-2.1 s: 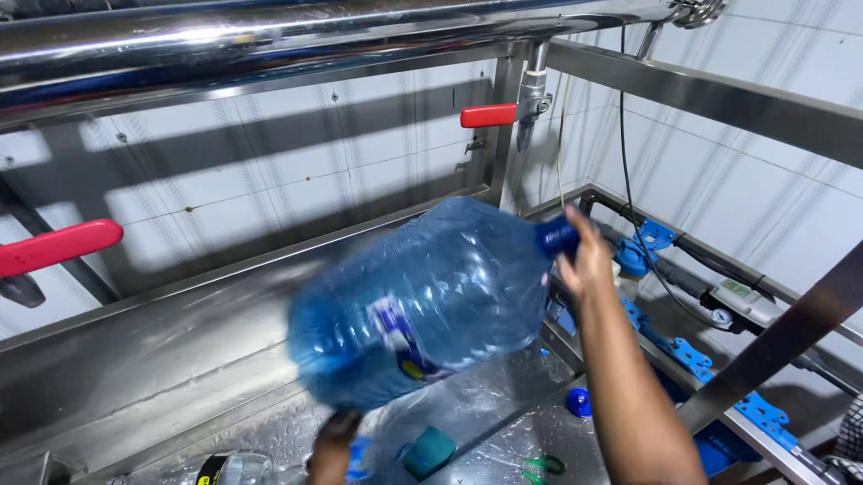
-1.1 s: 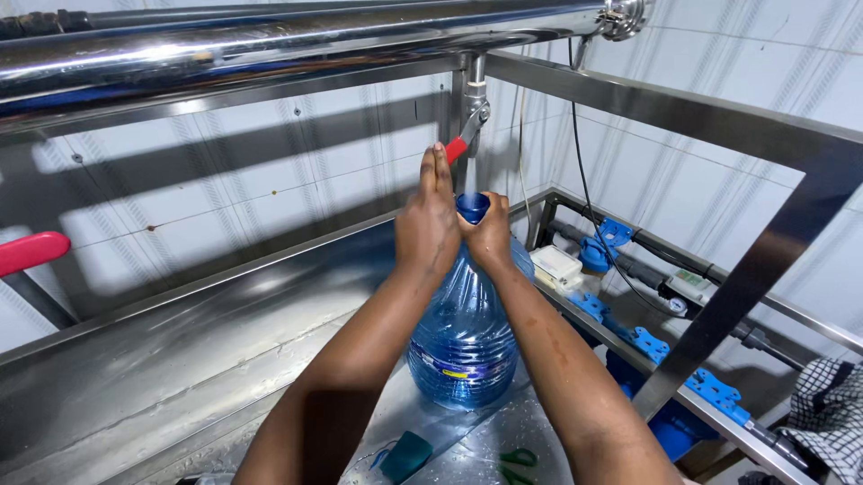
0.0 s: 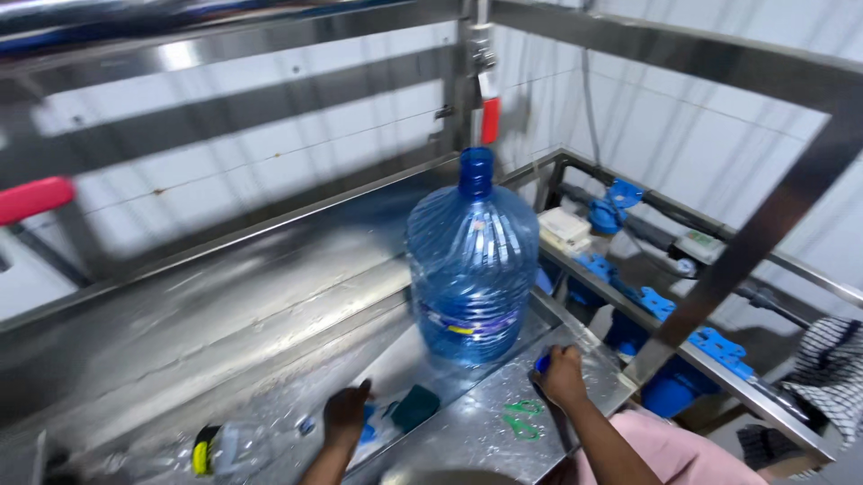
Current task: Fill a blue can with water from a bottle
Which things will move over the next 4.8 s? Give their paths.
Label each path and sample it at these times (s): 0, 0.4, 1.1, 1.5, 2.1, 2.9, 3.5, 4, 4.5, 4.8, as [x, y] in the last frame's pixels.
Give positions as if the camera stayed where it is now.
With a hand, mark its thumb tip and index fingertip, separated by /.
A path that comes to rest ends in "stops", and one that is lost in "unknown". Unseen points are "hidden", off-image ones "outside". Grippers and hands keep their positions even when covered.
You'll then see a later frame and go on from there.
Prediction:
clear bottle with black and yellow label: [202, 451] [202, 451] [229, 438] [263, 418] [266, 417] [262, 426] [257, 437] stops
red valve handle: [34, 199] [34, 199] [34, 199] [34, 199] outside outside stops
flat round blue lid: [542, 364] [395, 426] [398, 459] stops
light blue plastic scraps: [367, 424] outside [152, 453] [171, 451] [177, 466] outside [274, 477] [327, 472] [332, 470] [335, 468]
small blue plug: hidden hidden hidden hidden hidden hidden [403, 409] [427, 422] [451, 394] [426, 391]
left hand: [369, 380]/[377, 397] [328, 455]/[332, 457] [180, 415]/[181, 442] [252, 394]/[241, 384] [267, 406]/[243, 383] [267, 417]/[246, 402] [214, 433]/[200, 433] [353, 425]/[341, 426] [362, 408]/[362, 402] [390, 432]/[388, 438]
right hand: [529, 369]/[544, 352] [394, 446]/[388, 415] [388, 461]/[389, 418] [263, 360]/[268, 338] outside [354, 381]/[342, 378] [398, 421]/[387, 404] [423, 429]/[419, 420] [446, 399]/[443, 394] [423, 397]/[414, 393]

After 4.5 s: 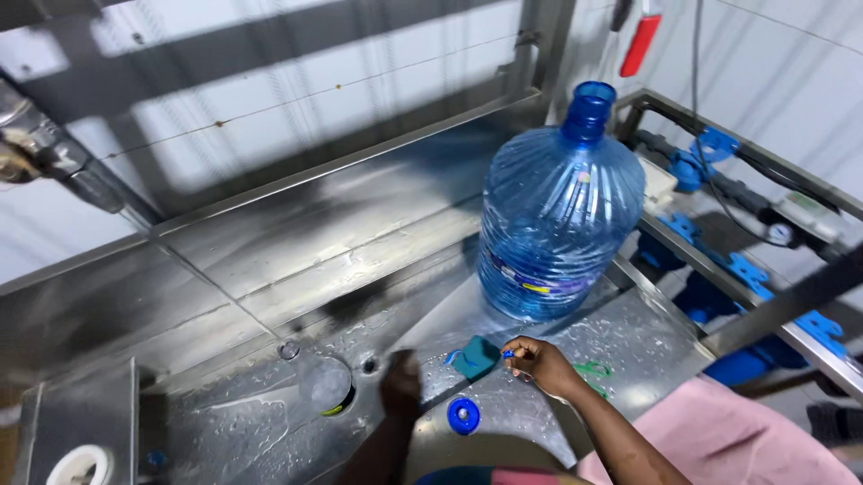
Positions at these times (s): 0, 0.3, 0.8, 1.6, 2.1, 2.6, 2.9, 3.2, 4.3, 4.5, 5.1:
light blue plastic scraps: [403, 414] [405, 418] [409, 424] [439, 416] [386, 452] [384, 463] [407, 458] [435, 434] hidden hidden hidden
small blue plug: [508, 354] [480, 348] hidden hidden [431, 415] hidden hidden hidden outside outside hidden
left hand: [414, 358]/[413, 352] [440, 383]/[438, 388] [417, 386]/[407, 401] [455, 375]/[442, 375] [397, 416]/[380, 422] [377, 432]/[383, 429] [413, 467]/[411, 430] [421, 448]/[412, 405] outside outside outside
right hand: [504, 360]/[500, 353] [476, 354]/[467, 348] [454, 346]/[449, 350] [447, 356]/[444, 356] [439, 413]/[432, 398] [362, 473]/[362, 463] [404, 448]/[408, 434] [462, 412]/[454, 402] outside outside outside

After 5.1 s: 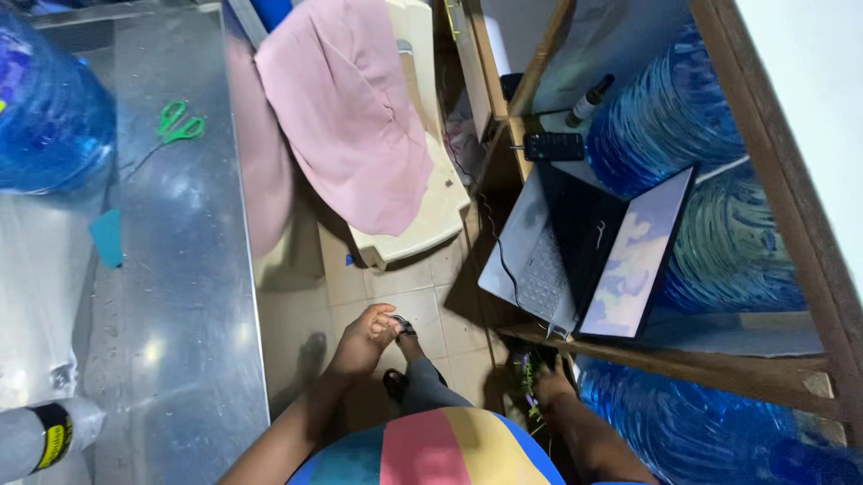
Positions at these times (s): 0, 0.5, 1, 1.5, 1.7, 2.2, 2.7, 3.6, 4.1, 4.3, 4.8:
deep blue can cap: hidden outside outside outside outside outside outside [360, 112] [314, 83] [296, 91] [257, 83]
left hand: [397, 326]/[395, 312] [377, 243]/[372, 225] [373, 78]/[372, 67] outside outside outside outside [372, 66]/[383, 85] [304, 31]/[347, 49] [283, 39]/[325, 55] [274, 41]/outside
right hand: [539, 396]/[535, 388] [443, 202]/[430, 198] outside outside outside outside outside [392, 16]/outside outside outside [259, 8]/outside

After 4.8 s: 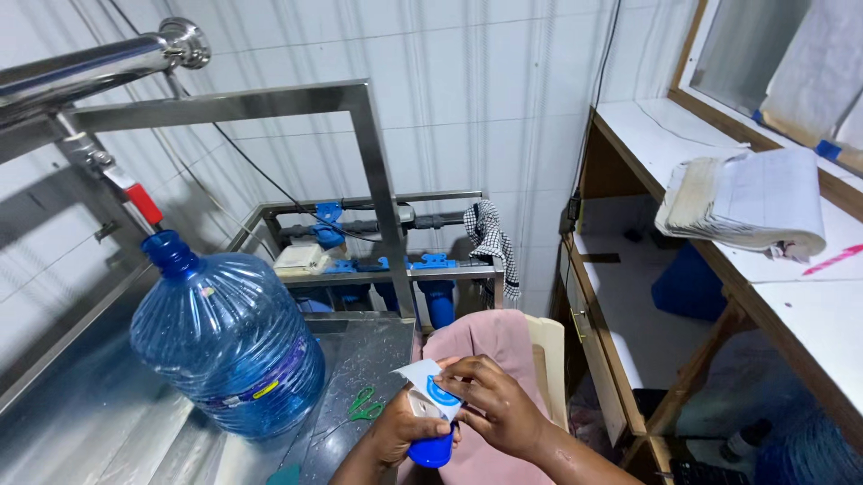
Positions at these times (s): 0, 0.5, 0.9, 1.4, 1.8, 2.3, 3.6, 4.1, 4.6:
deep blue can cap: [430, 447] [431, 438] [434, 438] [470, 405] [555, 385] [532, 397] [473, 400] [313, 477] outside
roll of blue and white stickers: [430, 393] [428, 389] [434, 391] [474, 361] [565, 342] [534, 352] hidden hidden hidden
round light blue seal sticker: hidden hidden hidden hidden [695, 309] [555, 319] hidden [294, 443] outside
left hand: [451, 425]/[455, 366] [445, 405]/[451, 392] [449, 403]/[454, 392] [487, 373]/[492, 368] [571, 345]/[574, 347] [533, 348]/[543, 346] [474, 355]/[493, 377] [269, 466]/[300, 439] outside
right hand: [449, 411]/[440, 381] [455, 403]/[435, 381] [463, 389]/[438, 380] [489, 375]/[481, 339] [703, 316]/[685, 302] [550, 372]/[550, 314] [817, 304]/[821, 289] outside/[304, 431] outside

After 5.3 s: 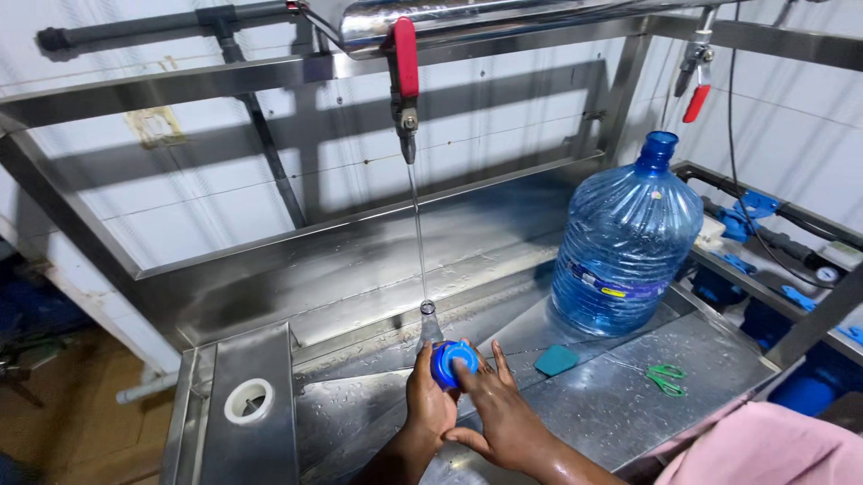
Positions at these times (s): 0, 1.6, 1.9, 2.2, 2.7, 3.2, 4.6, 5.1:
clear bottle with black and yellow label: [430, 334] [430, 334] [430, 334] [438, 355] [435, 360] [429, 359] [490, 337] [577, 221]
deep blue can cap: [453, 365] [365, 365] [251, 440] [252, 439] [240, 456] [245, 475] hidden hidden
round light blue seal sticker: [460, 360] [368, 355] [262, 434] [259, 437] hidden hidden hidden hidden
left hand: [426, 341]/[444, 342] [329, 360]/[356, 357] [226, 424]/[223, 429] [222, 425]/[223, 420] [229, 441]/[221, 426] outside/[239, 480] [452, 397]/[438, 393] [527, 286]/[495, 269]
right hand: [444, 438]/[458, 358] [442, 207]/[437, 155] [454, 339]/[461, 300] [449, 371]/[452, 336] [432, 370]/[438, 331] [425, 367]/[429, 334] [480, 329]/[483, 314] [569, 212]/[567, 207]

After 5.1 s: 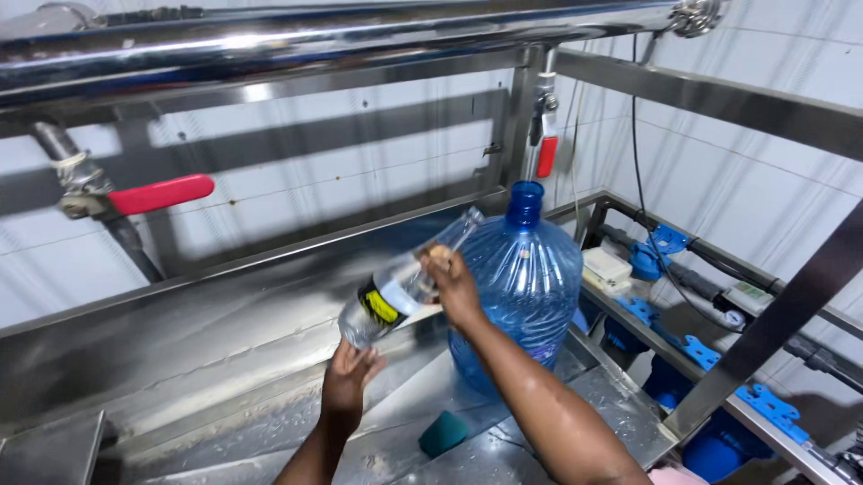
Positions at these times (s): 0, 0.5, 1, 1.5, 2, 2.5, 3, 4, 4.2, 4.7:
clear bottle with black and yellow label: [402, 286] [423, 208] [430, 188] [436, 185] [441, 179] [441, 176] stops
left hand: [373, 352]/[352, 327] [378, 252]/[341, 220] [375, 223]/[339, 180] [372, 218]/[338, 177] [380, 207]/[348, 161] [380, 203]/[351, 156] [380, 200]/[351, 153] [383, 200]/[355, 151] stops
right hand: [426, 262]/[430, 254] [466, 184]/[458, 197] [472, 168]/[454, 185] [459, 161]/[449, 184] [462, 160]/[451, 185] [463, 159]/[449, 181] [465, 157]/[448, 179] [459, 170]/[454, 188] stops

